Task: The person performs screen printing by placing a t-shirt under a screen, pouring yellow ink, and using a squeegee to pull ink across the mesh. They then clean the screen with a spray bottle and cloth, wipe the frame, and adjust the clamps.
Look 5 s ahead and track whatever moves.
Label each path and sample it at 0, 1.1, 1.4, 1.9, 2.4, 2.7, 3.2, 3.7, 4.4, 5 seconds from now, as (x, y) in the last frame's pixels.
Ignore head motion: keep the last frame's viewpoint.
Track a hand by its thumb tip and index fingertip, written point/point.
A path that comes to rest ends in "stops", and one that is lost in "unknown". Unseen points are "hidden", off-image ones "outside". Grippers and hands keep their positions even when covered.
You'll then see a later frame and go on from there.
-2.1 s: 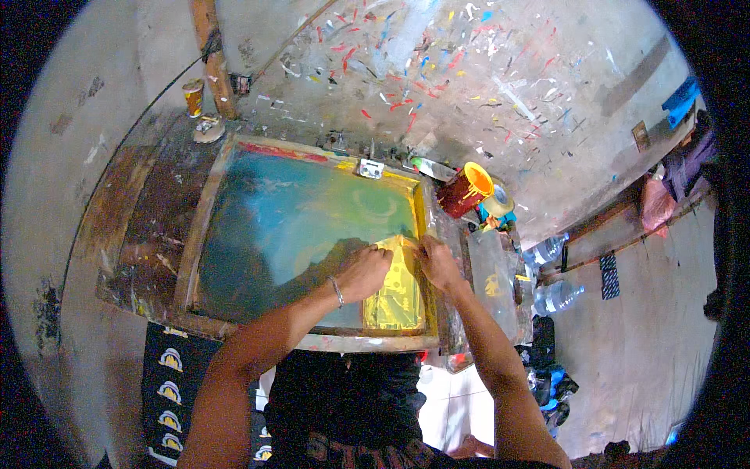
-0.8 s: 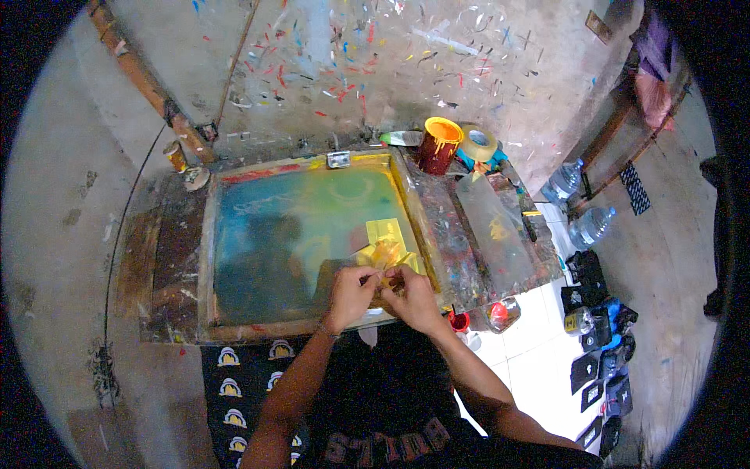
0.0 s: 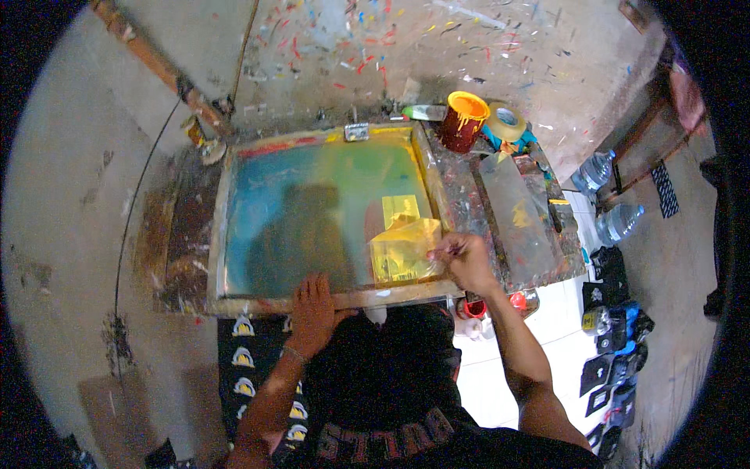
yellow-stained clear tape strip: (408, 240) (433, 231) (473, 231) (495, 227) (488, 164) (501, 89) (613, 344) (548, 289) hidden hidden
left hand: (355, 312)/(324, 276) (356, 315)/(329, 283) (353, 314)/(323, 284) (352, 315)/(322, 288) (353, 315)/(329, 285) (349, 314)/(327, 284) (329, 305)/(312, 287) (313, 305)/(294, 294) (300, 305)/(285, 297) (282, 329)/(276, 306)
right hand: (434, 254)/(440, 257) (469, 191)/(473, 198) (516, 207)/(520, 214) (540, 212)/(545, 211) (584, 135)/(587, 141) (635, 87)/(638, 87) (656, 360)/(654, 360) (552, 296)/(552, 298) (484, 292)/(493, 288) (415, 325)/(418, 323)

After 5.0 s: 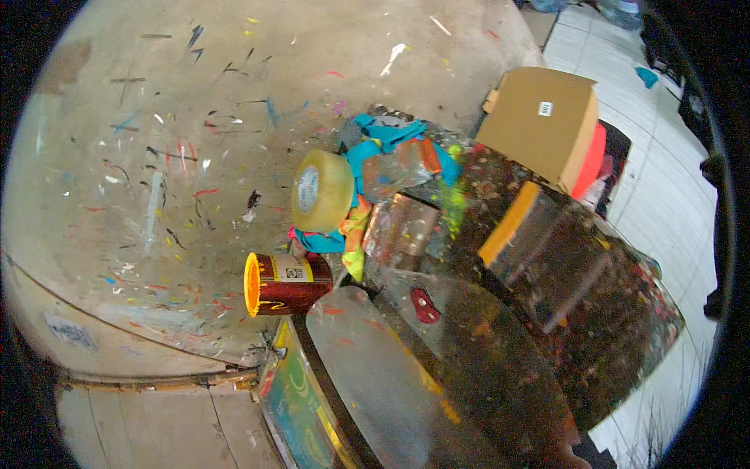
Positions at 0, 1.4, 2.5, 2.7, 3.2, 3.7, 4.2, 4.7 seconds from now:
translucent plastic bottle: hidden hidden (471, 457) (385, 436) (331, 443) (302, 448) (275, 451) (268, 456)
small lime green rag: hidden hidden outside outside (302, 439) (318, 437) (314, 435) (307, 440)
left hand: outside outside outside outside outside/(275, 466) outside/(265, 461) outside/(253, 461) outside/(249, 459)
right hand: (531, 372)/(535, 365) (579, 348)/(581, 343) outside outside (290, 456)/(283, 443) (318, 460)/(302, 444) (309, 459)/(298, 440) (300, 461)/(288, 444)

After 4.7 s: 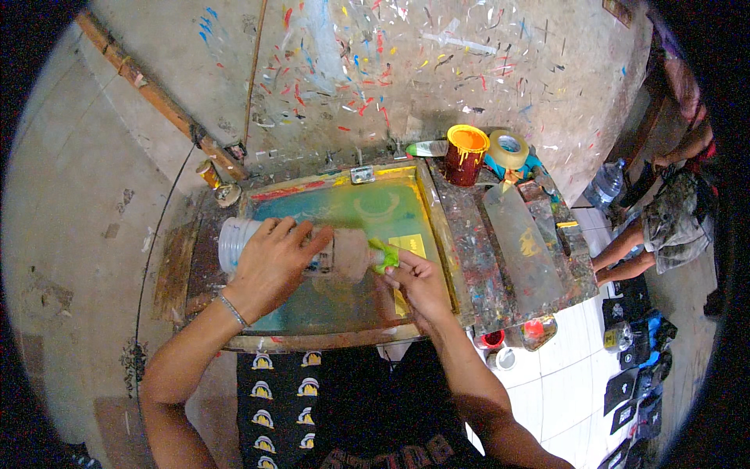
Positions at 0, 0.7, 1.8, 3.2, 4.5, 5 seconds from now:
translucent plastic bottle: (299, 250) (189, 263) (185, 293) stops
small lime green rag: (386, 256) (405, 246) (415, 254) (397, 242) (423, 274) (434, 280)
left hand: (297, 261)/(324, 230) (219, 276)/(179, 255) (354, 356)/(342, 333) stops
right hand: (385, 268)/(379, 245) (415, 254)/(401, 241) (423, 268)/(415, 257) (411, 258)/(404, 249) (435, 284)/(428, 285) (447, 286)/(447, 287)

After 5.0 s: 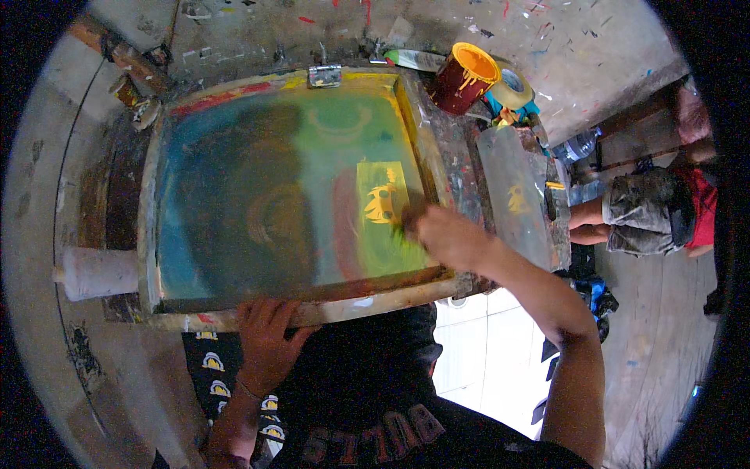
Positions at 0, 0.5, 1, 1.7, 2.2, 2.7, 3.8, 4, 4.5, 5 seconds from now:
small lime green rag: (409, 226) (379, 165) (380, 160) (388, 199) (392, 205) (380, 262) (354, 167) (360, 187) (390, 177) (396, 239)
right hand: (426, 237)/(424, 237) (398, 186)/(396, 179) (390, 183)/(382, 171) (408, 222)/(399, 222) (409, 229)/(396, 227) (395, 256)/(388, 258) (369, 203)/(364, 192) (379, 213)/(380, 211) (411, 208)/(407, 199) (421, 273)/(416, 269)

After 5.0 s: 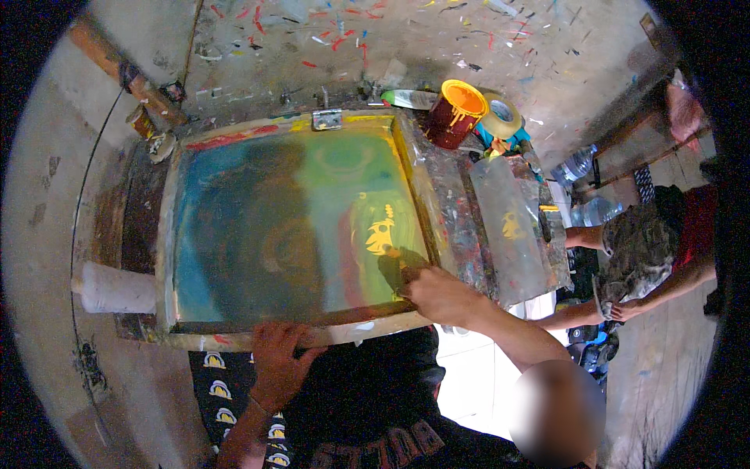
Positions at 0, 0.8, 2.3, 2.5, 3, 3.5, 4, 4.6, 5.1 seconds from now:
small lime green rag: (396, 270) hidden hidden hidden hidden hidden (472, 246) (467, 250) (467, 250)
teal and pink cloth strips: (484, 136) (484, 136) (484, 136) (484, 136) (484, 136) (484, 136) (484, 136) (470, 122) (469, 121)
left hand: (322, 350)/(303, 328) (310, 348)/(283, 316) (303, 352)/(278, 320) (302, 352)/(276, 320) (301, 350)/(276, 318) (277, 345)/(257, 315) (275, 344)/(261, 319) (266, 349)/(261, 324) (268, 344)/(266, 319)
right hand: (421, 300)/(416, 297) (379, 251)/(381, 230) (404, 235)/(403, 217) (408, 232)/(406, 213) (428, 276)/(415, 257) (431, 270)/(417, 253) (473, 265)/(473, 248) (476, 151)/(475, 135) (470, 120)/(472, 119)

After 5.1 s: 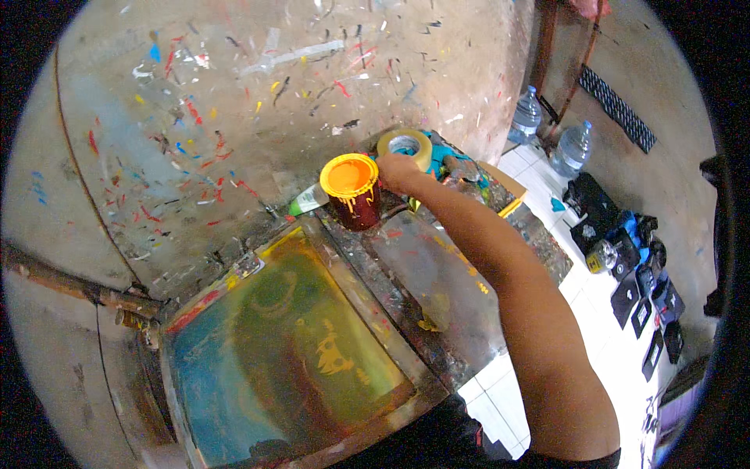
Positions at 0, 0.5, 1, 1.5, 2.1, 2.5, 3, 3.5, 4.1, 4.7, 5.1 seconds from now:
teal and pink cloth strips: (382, 176) (381, 119) (398, 45) (364, 198) (332, 358) (347, 339) (331, 331) (322, 329) (325, 304) (339, 336) (346, 341)
left hand: (295, 467)/(286, 449) (297, 464)/(292, 445) (310, 466)/(297, 448) (335, 459)/(312, 448) (341, 457)/(318, 447) stops
right hand: (383, 174)/(385, 170) (382, 81)/(386, 86) outside outside (339, 365)/(319, 328) (366, 324)/(353, 318) (336, 316)/(326, 306) (327, 338)/(331, 331) (342, 318)/(338, 310) (345, 306)/(331, 298) (378, 356)/(366, 345)

